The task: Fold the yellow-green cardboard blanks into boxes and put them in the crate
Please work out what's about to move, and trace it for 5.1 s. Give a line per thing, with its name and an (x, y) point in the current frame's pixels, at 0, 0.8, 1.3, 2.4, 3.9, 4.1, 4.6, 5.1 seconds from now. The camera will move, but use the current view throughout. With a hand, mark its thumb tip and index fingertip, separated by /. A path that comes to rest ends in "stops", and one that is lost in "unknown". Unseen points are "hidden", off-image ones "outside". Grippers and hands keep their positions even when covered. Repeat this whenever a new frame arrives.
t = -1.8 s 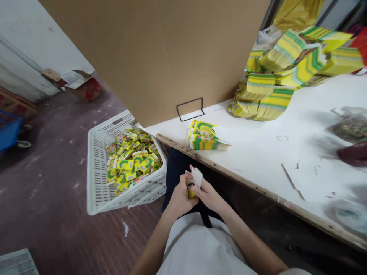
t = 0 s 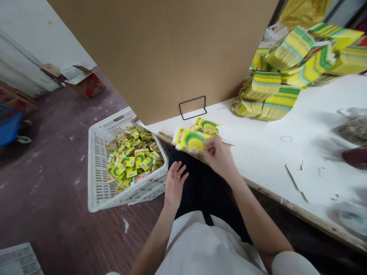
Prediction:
yellow-green cardboard box: (192, 141) (184, 176) (195, 183) (192, 183) hidden hidden hidden hidden
yellow-green cardboard box: hidden hidden hidden hidden (176, 169) (168, 178) (186, 176) (194, 180)
left hand: (171, 175)/(176, 164) (165, 172)/(175, 170) (202, 194)/(192, 175) (192, 192)/(190, 177) (172, 177)/(176, 164) (161, 172)/(171, 171) (170, 171)/(176, 170) (200, 195)/(191, 173)
right hand: (203, 152)/(205, 146) (197, 176)/(191, 179) (196, 178)/(204, 159) (195, 184)/(190, 168) (192, 174)/(193, 169) (177, 194)/(182, 187) (195, 176)/(191, 177) (196, 179)/(207, 157)

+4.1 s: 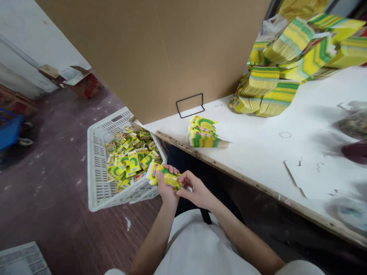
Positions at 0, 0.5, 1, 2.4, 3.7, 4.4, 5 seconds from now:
yellow-green cardboard box: (165, 177) (183, 174) (191, 178) (162, 166) hidden hidden hidden
yellow-green cardboard box: hidden hidden hidden hidden (175, 174) (189, 175) (196, 186)
left hand: (158, 171)/(168, 170) (167, 170)/(174, 169) (198, 193)/(188, 171) (170, 170)/(165, 161) (170, 172)/(175, 169) (195, 188)/(188, 171) (197, 195)/(196, 177)
right hand: (174, 193)/(179, 185) (192, 174)/(188, 175) (193, 178)/(204, 154) (193, 171)/(196, 154) (182, 183)/(184, 176) (194, 177)/(201, 155) (193, 183)/(191, 163)

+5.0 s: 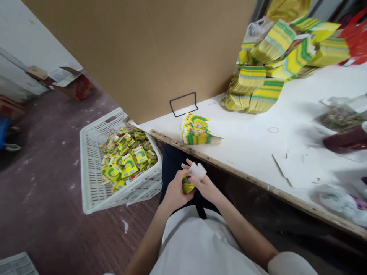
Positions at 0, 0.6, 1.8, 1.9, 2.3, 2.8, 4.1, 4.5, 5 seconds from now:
yellow-green cardboard box: (190, 181) (183, 180) hidden hidden hidden hidden hidden hidden hidden
yellow-green cardboard box: hidden hidden (167, 162) (162, 173) (176, 172) (183, 174) (183, 180) (163, 162) hidden
left hand: (192, 190)/(190, 173) (187, 189)/(185, 174) (162, 174)/(168, 161) (155, 172)/(166, 163) (169, 169)/(170, 170) (190, 186)/(182, 168) (187, 191)/(181, 169) (169, 169)/(153, 158) (170, 170)/(158, 162)
right hand: (187, 178)/(185, 159) (189, 183)/(182, 179) (185, 166)/(184, 161) (172, 185)/(177, 177) (181, 174)/(181, 173) (187, 174)/(188, 157) (189, 186)/(181, 183) (187, 174)/(187, 156) (200, 130)/(205, 129)

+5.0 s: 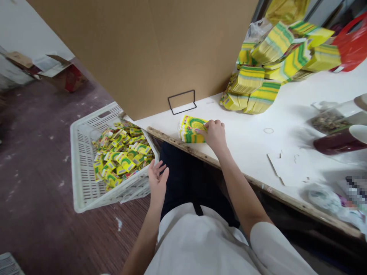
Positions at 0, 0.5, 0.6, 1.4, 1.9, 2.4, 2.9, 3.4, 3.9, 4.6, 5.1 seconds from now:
yellow-green cardboard box: (196, 125) (168, 162) (163, 169) (173, 173) (174, 169) (185, 174) (190, 176) (184, 171) (183, 176) hidden hidden
yellow-green cardboard box: hidden hidden hidden hidden hidden hidden hidden hidden hidden (196, 122) (161, 174)
left hand: (167, 169)/(156, 161) (167, 170)/(170, 154) (160, 165)/(167, 153) (169, 167)/(168, 167) (162, 166)/(166, 163) (190, 186)/(181, 164) (191, 184)/(186, 170) (183, 180)/(179, 165) (185, 186)/(183, 171) (171, 169)/(165, 163) (148, 173)/(166, 166)
right hand: (199, 129)/(203, 128) (185, 162)/(187, 159) (175, 176)/(181, 172) (178, 175)/(179, 172) (185, 168)/(183, 170) (185, 168)/(194, 148) (190, 164)/(192, 152) (186, 171)/(183, 153) (186, 182)/(181, 179) (203, 130)/(207, 128) (171, 187)/(178, 185)

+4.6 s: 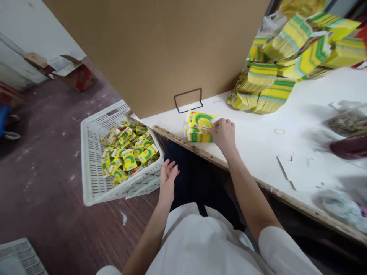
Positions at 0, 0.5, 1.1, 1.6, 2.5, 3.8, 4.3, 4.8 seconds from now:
yellow-green cardboard box: (202, 121) (166, 172) (184, 168) (187, 171) (186, 174) hidden hidden hidden
yellow-green cardboard box: hidden hidden hidden hidden hidden (201, 121) (165, 170) (180, 170)
left hand: (176, 168)/(170, 161) (154, 170)/(171, 164) (165, 165)/(178, 161) (193, 180)/(184, 165) (189, 182)/(185, 167) (178, 168)/(171, 160) (161, 165)/(171, 162) (173, 165)/(175, 165)
right hand: (209, 129)/(213, 127) (176, 185)/(182, 184) (195, 167)/(193, 168) (192, 170)/(205, 148) (189, 177)/(181, 164) (208, 129)/(212, 125) (174, 186)/(181, 175) (189, 170)/(188, 173)

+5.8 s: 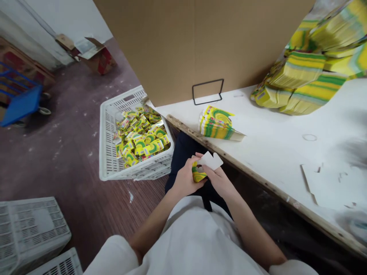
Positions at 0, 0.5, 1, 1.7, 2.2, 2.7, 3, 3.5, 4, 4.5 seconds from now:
yellow-green cardboard box: (202, 169) (198, 168) (200, 177) hidden hidden hidden hidden hidden hidden hidden
yellow-green cardboard box: hidden hidden hidden hidden (219, 115) (207, 124) (177, 162) (192, 161) (197, 164) (196, 169)
left hand: (205, 180)/(200, 159) (201, 177)/(197, 157) (201, 190)/(201, 167) (153, 162)/(163, 157) (184, 158)/(185, 157) (184, 157)/(189, 151) (166, 152)/(177, 153) (179, 156)/(181, 151) (203, 177)/(196, 156) (202, 180)/(197, 160)
right hand: (202, 164)/(196, 154) (202, 170)/(194, 157) (202, 181)/(198, 179) (220, 148)/(218, 143) (226, 122)/(230, 120) (214, 138)/(219, 132) (183, 179)/(190, 169) (206, 163)/(202, 164) (204, 162)/(209, 146) (198, 172)/(190, 157)

